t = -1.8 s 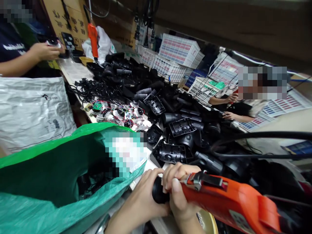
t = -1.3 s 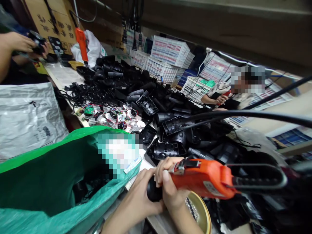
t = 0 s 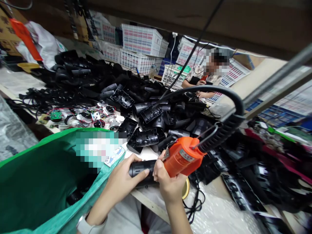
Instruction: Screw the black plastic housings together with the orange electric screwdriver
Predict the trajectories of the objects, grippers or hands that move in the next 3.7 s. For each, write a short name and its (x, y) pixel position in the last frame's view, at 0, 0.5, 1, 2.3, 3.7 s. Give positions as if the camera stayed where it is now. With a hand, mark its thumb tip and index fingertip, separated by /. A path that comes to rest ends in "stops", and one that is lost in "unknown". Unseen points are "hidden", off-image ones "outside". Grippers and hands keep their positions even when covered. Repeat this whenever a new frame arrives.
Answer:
orange electric screwdriver: (181, 158) (201, 189) (168, 165) (229, 146) (228, 133)
black cylindrical plastic housing with cord: (144, 171) (141, 172) (136, 174) (142, 177) outside
left hand: (146, 168)/(141, 164) (140, 163)/(140, 164) (138, 163)/(140, 167) (138, 158)/(141, 161) (169, 231)/(173, 192)
right hand: (154, 160)/(158, 157) (160, 173)/(162, 172) (135, 167)/(143, 164) (204, 138)/(208, 139) outside

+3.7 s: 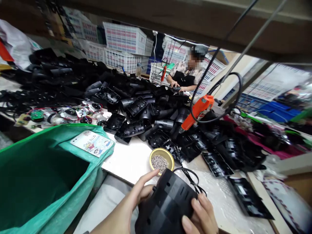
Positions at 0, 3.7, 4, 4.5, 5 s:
black cylindrical plastic housing with cord: (166, 205) (107, 159) (113, 164) (117, 164) (121, 158)
black U-shaped plastic bracket: hidden (130, 162) (129, 160) (130, 159) (133, 156)
left hand: (149, 188)/(157, 167) (106, 166)/(98, 149) (114, 171)/(108, 152) (116, 172)/(112, 152) (119, 167)/(118, 146)
right hand: (177, 218)/(172, 212) (123, 165)/(122, 157) (124, 162)/(119, 154) (127, 159)/(121, 152) (130, 156)/(126, 149)

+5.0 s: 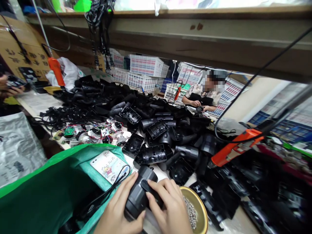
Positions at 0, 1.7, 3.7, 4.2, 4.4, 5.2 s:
orange electric screwdriver: (236, 148) (236, 149) (272, 195) (192, 144) (188, 143) (180, 141)
right hand: (151, 193)/(146, 182) (241, 156)/(224, 154) (219, 175)/(219, 178) (167, 139)/(168, 145) (163, 138)/(165, 143) (158, 138)/(161, 144)

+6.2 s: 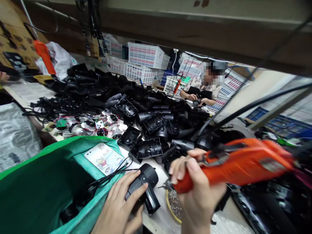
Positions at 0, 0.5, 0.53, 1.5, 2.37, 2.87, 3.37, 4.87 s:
orange electric screwdriver: (232, 166) outside outside outside outside outside outside (285, 232)
black cylindrical plastic housing with cord: (140, 185) (139, 188) (139, 188) (139, 188) (139, 188) (139, 188) (139, 188) (133, 188)
black U-shaped plastic bracket: (151, 198) (152, 194) (152, 194) (152, 194) (152, 194) (152, 194) (152, 194) (137, 179)
left hand: (132, 198)/(146, 185) (186, 215)/(189, 215) (186, 210)/(188, 210) outside outside outside outside (128, 189)/(128, 169)
right hand: (189, 155)/(192, 153) (261, 208)/(265, 205) (263, 211)/(267, 207) outside/(279, 231) outside/(257, 233) outside outside (228, 207)/(226, 203)

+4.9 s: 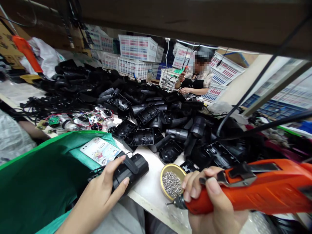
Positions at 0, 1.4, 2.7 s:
orange electric screwdriver: (253, 189) (194, 141) (202, 134)
black cylindrical plastic housing with cord: (128, 174) (127, 173) (119, 192)
black U-shaped plastic bracket: (131, 165) (124, 161) (141, 185)
left hand: (123, 175)/(123, 158) (127, 181)/(135, 162) (115, 204)/(121, 200)
right hand: (209, 176)/(207, 174) (165, 137)/(166, 139) (182, 155)/(212, 139)

